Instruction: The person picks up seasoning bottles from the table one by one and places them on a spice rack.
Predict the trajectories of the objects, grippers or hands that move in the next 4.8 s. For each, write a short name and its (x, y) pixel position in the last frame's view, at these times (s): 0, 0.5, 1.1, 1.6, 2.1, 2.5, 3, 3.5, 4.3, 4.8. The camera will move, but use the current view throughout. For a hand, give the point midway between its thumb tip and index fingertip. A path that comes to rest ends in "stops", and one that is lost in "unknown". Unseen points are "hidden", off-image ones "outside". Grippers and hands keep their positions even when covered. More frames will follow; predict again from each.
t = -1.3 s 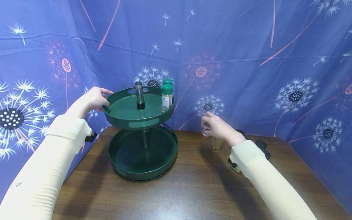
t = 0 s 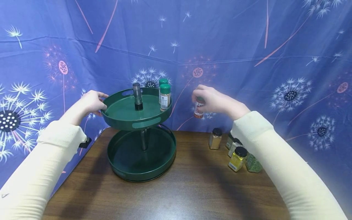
green-capped red spice bottle: (199, 109) (194, 99) (185, 92) (172, 95) (163, 100) (161, 104) (160, 105) (161, 105) (162, 102) (162, 102)
left hand: (109, 102) (108, 102) (108, 102) (108, 102) (108, 103) (108, 103) (108, 103) (108, 103) (105, 101) (100, 109)
right hand: (201, 105) (195, 95) (186, 88) (172, 90) (160, 95) (158, 100) (156, 102) (158, 99) (172, 93) (192, 96)

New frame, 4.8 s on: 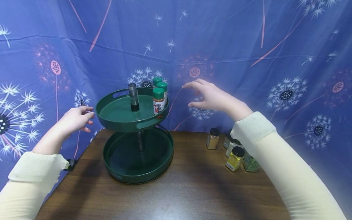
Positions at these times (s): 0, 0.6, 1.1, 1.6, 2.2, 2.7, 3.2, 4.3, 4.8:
left hand: (95, 110) (101, 122) (106, 133) (110, 138) (111, 143) (110, 149) (108, 154) stops
right hand: (189, 96) (206, 106) (214, 116) (221, 125) (226, 135) (230, 142) (229, 145) (230, 157) (229, 159)

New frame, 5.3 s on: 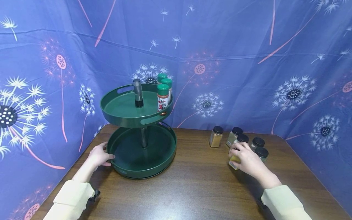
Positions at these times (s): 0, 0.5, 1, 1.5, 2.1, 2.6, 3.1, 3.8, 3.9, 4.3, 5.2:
black-lidded jar of yellow spice: (235, 160) (233, 161) (233, 160) (233, 160) (231, 153) (226, 145) (217, 141) (204, 137) (201, 136) (193, 135) (177, 135)
right hand: (235, 162) (234, 162) (234, 162) (234, 161) (231, 153) (226, 145) (217, 140) (203, 136) (201, 135) (193, 134) (176, 134)

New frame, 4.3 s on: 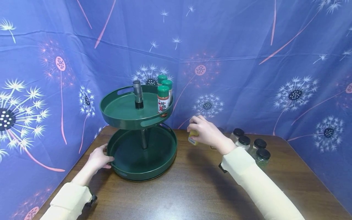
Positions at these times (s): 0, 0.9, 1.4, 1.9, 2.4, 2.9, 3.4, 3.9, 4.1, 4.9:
black-lidded jar of yellow spice: (194, 136) (177, 136) (172, 137) (169, 138) (167, 141) (167, 143) (167, 143) (168, 142) (168, 141) (170, 140)
right hand: (193, 135) (176, 136) (171, 137) (168, 138) (166, 141) (166, 143) (167, 143) (164, 140) (166, 139) (183, 130)

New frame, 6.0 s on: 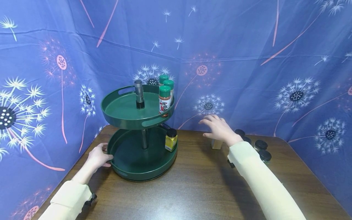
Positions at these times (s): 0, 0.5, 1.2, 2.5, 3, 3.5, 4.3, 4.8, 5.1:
black-lidded jar of brown spice: (217, 144) (217, 144) (217, 144) (214, 139) (213, 139) (215, 134) (218, 130) (219, 133) (217, 133)
right hand: (204, 129) (209, 133) (212, 136) (215, 140) (215, 140) (215, 136) (210, 131) (203, 131) (199, 131)

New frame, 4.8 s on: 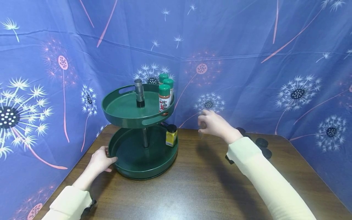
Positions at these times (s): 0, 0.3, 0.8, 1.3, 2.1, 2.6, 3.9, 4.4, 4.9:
black-lidded jar of brown spice: (202, 130) (198, 129) (190, 129) (181, 131) (171, 136) (168, 140) (167, 145) stops
left hand: (113, 154) (114, 155) (114, 156) (115, 146) (119, 138) (117, 140) (114, 137) stops
right hand: (203, 129) (199, 129) (190, 129) (182, 132) (171, 138) (167, 141) (166, 146) stops

